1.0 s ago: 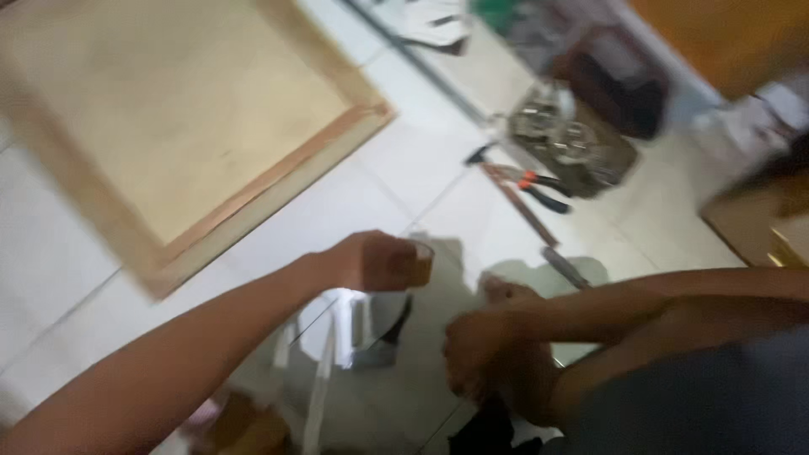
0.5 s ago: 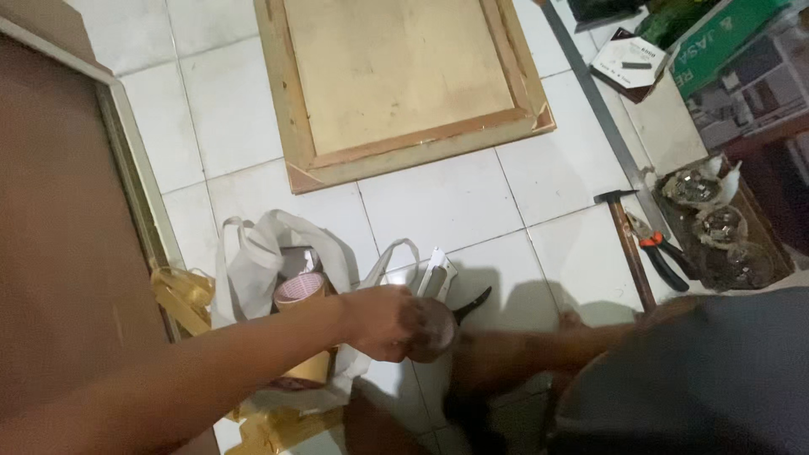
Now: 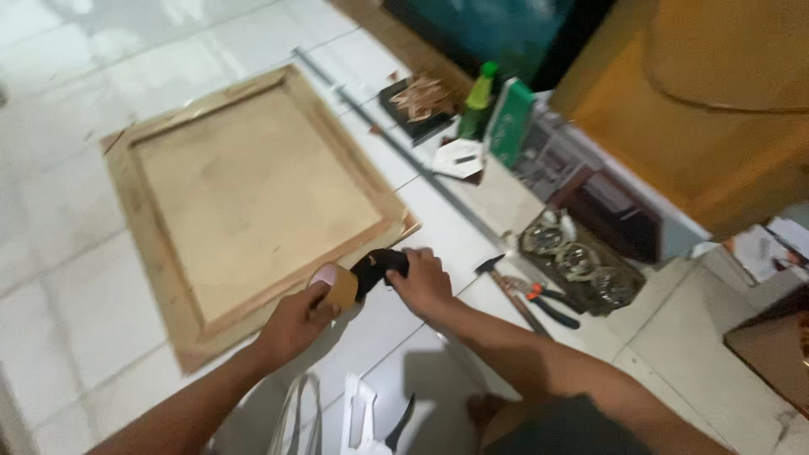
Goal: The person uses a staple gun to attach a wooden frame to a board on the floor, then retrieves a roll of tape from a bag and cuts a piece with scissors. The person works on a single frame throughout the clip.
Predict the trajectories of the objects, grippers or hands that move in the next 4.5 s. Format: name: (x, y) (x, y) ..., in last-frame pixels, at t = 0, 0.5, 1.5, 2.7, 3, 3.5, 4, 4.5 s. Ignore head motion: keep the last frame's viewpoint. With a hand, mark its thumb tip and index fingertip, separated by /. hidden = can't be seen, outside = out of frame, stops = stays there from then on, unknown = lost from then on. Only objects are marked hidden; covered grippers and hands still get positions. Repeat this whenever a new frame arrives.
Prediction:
brown tape roll: (335, 288) (404, 266) (405, 237) (417, 258) (433, 257) (452, 257) (266, 298) (241, 294)
black cloth: (377, 268) (427, 219) (427, 219) (427, 219) (427, 219) (427, 219) (377, 265) (401, 321)
left hand: (335, 307)/(331, 306) (395, 293)/(382, 279) (402, 212)/(404, 225) (418, 245)/(413, 254) (438, 247)/(435, 252) (451, 250)/(448, 257) (263, 288)/(274, 294) (230, 292)/(234, 300)
right hand: (387, 267)/(400, 261) (405, 235)/(393, 252) (415, 207)/(404, 206) (547, 250)/(558, 225) (613, 281)/(622, 287) (606, 269)/(612, 280) (384, 257)/(387, 259) (368, 289)/(372, 284)

